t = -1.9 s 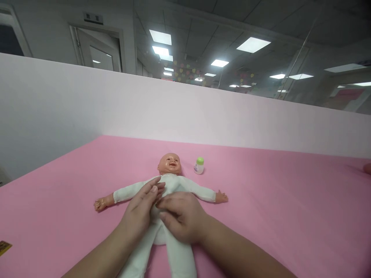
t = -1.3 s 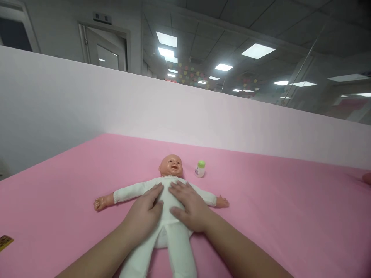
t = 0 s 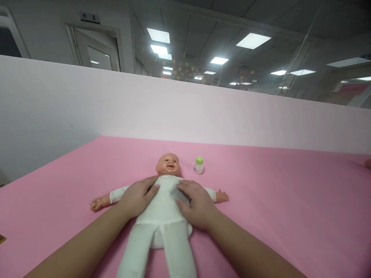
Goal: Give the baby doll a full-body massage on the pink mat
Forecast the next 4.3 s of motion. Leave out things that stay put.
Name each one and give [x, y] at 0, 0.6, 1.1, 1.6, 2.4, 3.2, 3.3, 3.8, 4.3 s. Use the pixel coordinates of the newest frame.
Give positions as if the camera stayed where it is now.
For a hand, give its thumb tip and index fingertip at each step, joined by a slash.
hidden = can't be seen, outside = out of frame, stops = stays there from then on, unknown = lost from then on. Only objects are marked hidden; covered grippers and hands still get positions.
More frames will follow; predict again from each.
left hand: [161, 185]/[163, 177] [160, 188]/[164, 178] [160, 187]/[164, 179] [169, 215]/[181, 218] [162, 187]/[166, 178] [156, 183]/[158, 180] [156, 183]/[158, 180] [154, 184]/[157, 184] [167, 228]/[185, 220]
right hand: [178, 202]/[175, 187] [160, 227]/[155, 204] [175, 193]/[178, 179] [179, 191]/[181, 185] [181, 191]/[180, 184] [156, 239]/[155, 204] [162, 222]/[162, 193] [179, 193]/[180, 180] [179, 194]/[179, 181]

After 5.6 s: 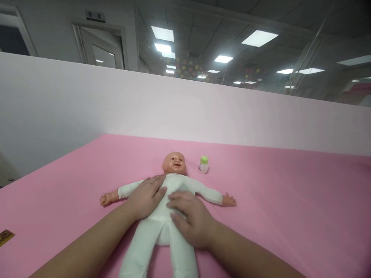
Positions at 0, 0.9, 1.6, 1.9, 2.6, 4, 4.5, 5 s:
left hand: [166, 187]/[166, 176] [140, 188]/[138, 182] [131, 174]/[126, 167] [125, 175]/[125, 170] [125, 176]/[125, 170] [126, 176]/[127, 170] [128, 172]/[127, 171] [126, 176]/[128, 168]
right hand: [172, 216]/[166, 208] [216, 197]/[213, 195] [219, 183]/[223, 183] [223, 171]/[224, 173] [220, 172]/[222, 181] [221, 179]/[219, 176] [219, 174]/[219, 180] [219, 180]/[218, 175]

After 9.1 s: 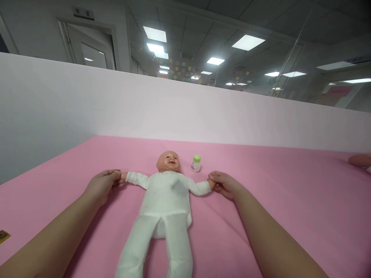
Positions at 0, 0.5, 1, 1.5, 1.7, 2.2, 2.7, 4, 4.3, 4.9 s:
left hand: [122, 174]/[120, 171] [121, 176]/[120, 171] [134, 173]/[136, 174] [136, 174]/[132, 174] [147, 179]/[146, 176] [151, 189]/[163, 183] [137, 174]/[135, 173] [156, 189]/[161, 178] [142, 172]/[142, 173] [150, 175]/[148, 171]
right hand: [211, 178]/[211, 178] [211, 175]/[209, 174] [203, 181]/[203, 182] [202, 171]/[205, 167] [192, 182]/[189, 170] [189, 194]/[175, 188] [202, 173]/[202, 170] [188, 196]/[175, 187] [198, 173]/[202, 162] [195, 179]/[195, 168]

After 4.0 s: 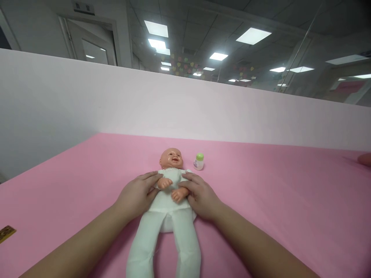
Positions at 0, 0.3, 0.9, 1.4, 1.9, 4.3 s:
left hand: [159, 186]/[164, 176] [145, 169]/[145, 170] [153, 173]/[151, 169] [155, 188]/[167, 179] unknown
right hand: [191, 194]/[178, 185] [201, 171]/[206, 160] [199, 177]/[198, 166] [188, 197]/[175, 192] [202, 172]/[204, 162] [204, 169]/[208, 156]

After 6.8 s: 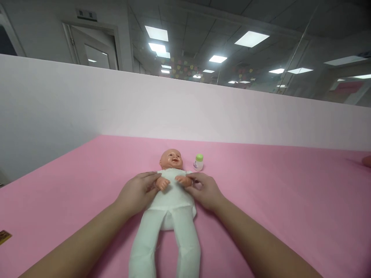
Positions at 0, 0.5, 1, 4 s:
left hand: [160, 185]/[163, 176] [135, 168]/[135, 170] [146, 169]/[145, 168] unknown
right hand: [189, 187]/[185, 178] [211, 172]/[212, 171] [207, 170]/[212, 158] [205, 171]/[207, 166]

